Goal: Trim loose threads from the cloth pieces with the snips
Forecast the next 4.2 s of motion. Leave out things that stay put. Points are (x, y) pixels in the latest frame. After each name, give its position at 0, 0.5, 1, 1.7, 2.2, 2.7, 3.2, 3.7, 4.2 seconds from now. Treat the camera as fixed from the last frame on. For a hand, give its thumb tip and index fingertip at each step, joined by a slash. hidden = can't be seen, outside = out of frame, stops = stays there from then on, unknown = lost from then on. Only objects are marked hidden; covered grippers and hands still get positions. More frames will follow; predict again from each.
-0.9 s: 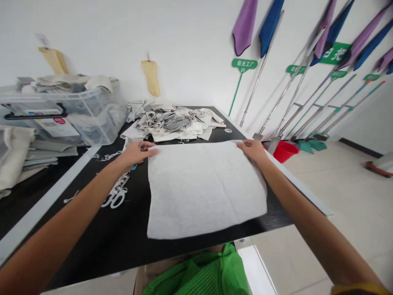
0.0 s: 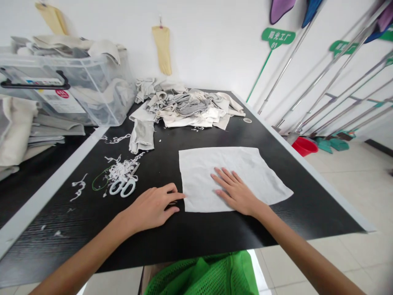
light grey cloth piece: (228, 178) (226, 177) (218, 178) (213, 177) (213, 177) (214, 180) (210, 179) (210, 180) (217, 188)
blue-handled thread snips: (173, 203) (179, 198) (181, 194) (180, 197) (180, 197) (179, 197) (179, 195) (179, 195) hidden
left hand: (177, 206)/(186, 198) (188, 199)/(189, 203) (194, 195)/(190, 200) (191, 197)/(191, 200) stops
right hand: (217, 191)/(211, 175) (204, 211)/(201, 189) (201, 200)/(196, 197) (206, 193)/(208, 206) (208, 194)/(205, 203) (210, 191)/(208, 200) (201, 205)/(202, 197) (209, 199)/(206, 201) (156, 161)/(157, 167)

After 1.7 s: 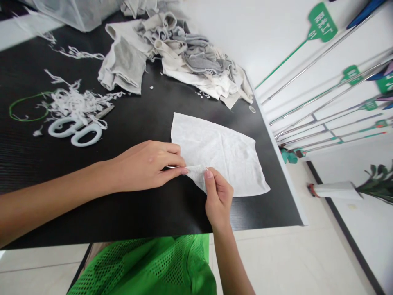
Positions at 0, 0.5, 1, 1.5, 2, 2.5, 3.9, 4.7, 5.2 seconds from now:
light grey cloth piece: (220, 154) (220, 155) (220, 158) (219, 157) (218, 157) (223, 169) (210, 160) (205, 161) (199, 170)
blue-handled thread snips: (170, 167) (169, 168) (168, 167) (169, 165) (170, 165) hidden (142, 166) (143, 166) hidden
left hand: (185, 172)/(182, 174) (185, 172)/(184, 175) (180, 173)/(183, 176) (185, 171)/(183, 178) (185, 172)/(182, 179) (183, 173)/(184, 178) (173, 184)/(177, 184) (175, 183)/(176, 185) unknown
right hand: (206, 171)/(203, 187) (207, 173)/(200, 183) (209, 170)/(203, 178) (198, 184)/(205, 176) (209, 179)/(205, 180) (164, 85)/(159, 102) (187, 124)/(186, 124) (189, 121)/(191, 120) (250, 144)/(251, 137)

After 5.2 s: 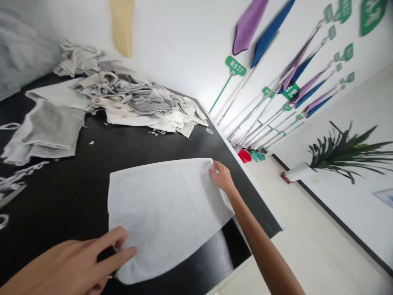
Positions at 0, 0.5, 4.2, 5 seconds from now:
light grey cloth piece: (169, 213) (172, 206) (236, 196) (217, 196)
right hand: (211, 169)/(211, 161) (216, 176)/(211, 171) (264, 223)/(266, 226) (265, 215)/(262, 220)

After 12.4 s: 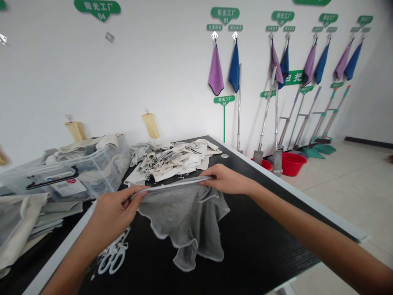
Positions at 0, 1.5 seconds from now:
dark grey cloth piece: (184, 217) (151, 220)
left hand: (143, 193)/(146, 190) (147, 184)/(145, 183)
right hand: (200, 182)/(202, 190) (177, 200)/(168, 198)

